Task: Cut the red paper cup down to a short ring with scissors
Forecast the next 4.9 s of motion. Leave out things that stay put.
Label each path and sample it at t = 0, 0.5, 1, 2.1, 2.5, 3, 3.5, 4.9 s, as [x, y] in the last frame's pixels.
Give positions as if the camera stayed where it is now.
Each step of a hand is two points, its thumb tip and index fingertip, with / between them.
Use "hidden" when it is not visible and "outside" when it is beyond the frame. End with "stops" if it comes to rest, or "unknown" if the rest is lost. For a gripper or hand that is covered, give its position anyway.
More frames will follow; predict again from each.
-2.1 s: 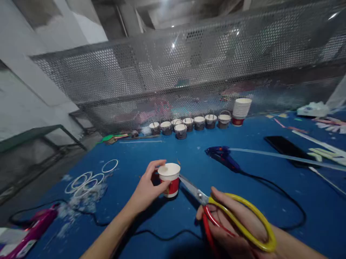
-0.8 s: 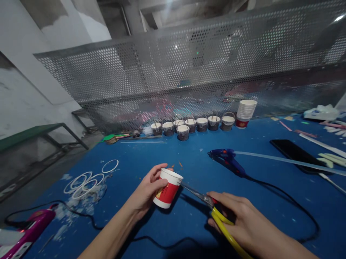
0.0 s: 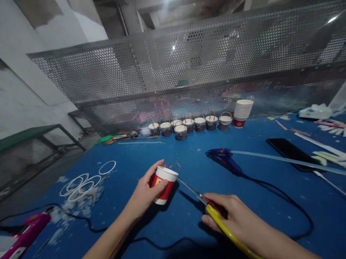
right hand: [203, 217]/[206, 217] [202, 216]/[200, 212] [200, 214]/[201, 209] [204, 218]/[205, 216] [205, 219]/[204, 213] [206, 219]/[209, 221] [202, 214]/[209, 223] [203, 214]/[211, 220]

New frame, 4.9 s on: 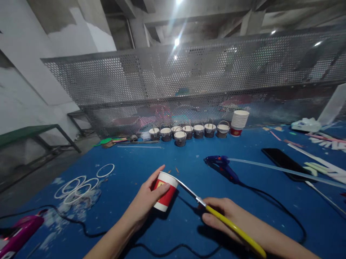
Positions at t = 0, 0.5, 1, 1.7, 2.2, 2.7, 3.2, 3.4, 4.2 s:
red paper cup: [165, 192] [164, 190] [164, 192] [167, 197] [167, 198] [168, 199] stops
left hand: [170, 181]/[163, 167] [170, 182]/[162, 165] [170, 180]/[163, 167] [170, 184]/[170, 174] [170, 183]/[172, 174] [171, 185]/[171, 175] [171, 185]/[171, 176] [172, 186]/[172, 176] [174, 188]/[173, 175]
right hand: [201, 218]/[209, 226] [197, 219]/[197, 214] [197, 219]/[205, 221] [202, 220]/[211, 226] [200, 221]/[213, 230] [199, 220]/[214, 228] [200, 219]/[212, 227] [200, 219]/[217, 230] [199, 221]/[215, 230]

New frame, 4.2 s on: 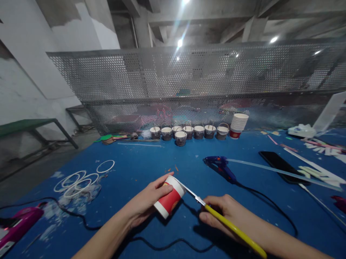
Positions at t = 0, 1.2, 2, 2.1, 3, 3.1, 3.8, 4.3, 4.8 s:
left hand: [175, 185]/[173, 173] [176, 184]/[178, 178] [178, 186]/[178, 178] [178, 188]/[179, 177] [178, 189]/[175, 176] [178, 189]/[174, 175] [178, 192]/[173, 174] [177, 190]/[177, 180] [178, 196]/[175, 180]

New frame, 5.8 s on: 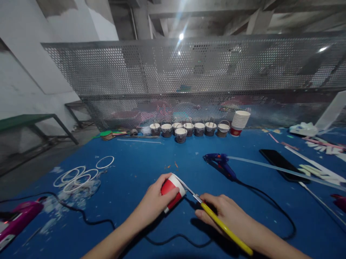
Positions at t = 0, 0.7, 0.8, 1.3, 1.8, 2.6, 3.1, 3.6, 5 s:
left hand: [176, 187]/[174, 177] [177, 188]/[173, 173] [173, 180]/[170, 170] [176, 184]/[175, 177] [177, 189]/[175, 176] [176, 187]/[175, 179] [177, 190]/[176, 180] [176, 183]/[175, 177] [174, 181]/[173, 176]

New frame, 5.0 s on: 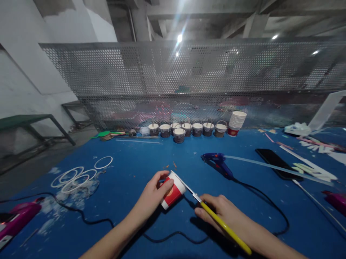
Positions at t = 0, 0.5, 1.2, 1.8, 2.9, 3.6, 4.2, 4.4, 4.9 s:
left hand: [172, 180]/[171, 175] [175, 186]/[175, 178] [173, 186]/[174, 177] [174, 189]/[176, 179] [173, 185]/[170, 172] [174, 185]/[169, 170] [175, 186]/[170, 172] [175, 186]/[170, 172] [176, 190]/[171, 173]
right hand: [195, 210]/[204, 219] [194, 210]/[201, 215] [195, 211]/[201, 215] [195, 212]/[201, 214] [197, 211]/[199, 204] [199, 207]/[203, 194] [197, 209]/[203, 200] stops

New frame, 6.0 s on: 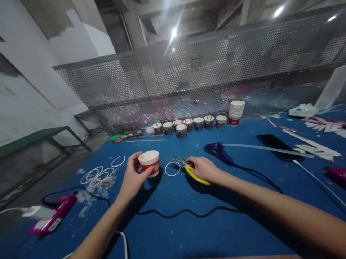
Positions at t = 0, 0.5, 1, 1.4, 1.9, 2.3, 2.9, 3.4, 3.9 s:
red paper cup: [150, 163] [168, 189] [154, 217] [152, 201] [180, 164] [174, 163] [176, 167] [184, 179] [180, 169]
yellow and red handled scissors: [187, 166] [171, 161] [115, 158] [139, 158] [201, 169] [202, 169] [206, 169] [205, 173] [207, 173]
white paper cup rim ring: [172, 168] [169, 169] [107, 171] [104, 183] stops
left hand: [152, 166]/[142, 156] [167, 204]/[166, 188] [149, 244]/[149, 206] [151, 218]/[149, 190] [185, 172]/[174, 151] [179, 167]/[169, 155] [179, 168]/[172, 156] [188, 177]/[182, 164] [184, 173]/[176, 159]
right hand: [190, 169]/[188, 164] [170, 162]/[171, 159] [112, 164]/[115, 161] [133, 163]/[136, 163] [199, 175]/[197, 169] [202, 176]/[200, 169] [202, 177]/[201, 168] [204, 177]/[198, 170] [213, 181]/[207, 168]

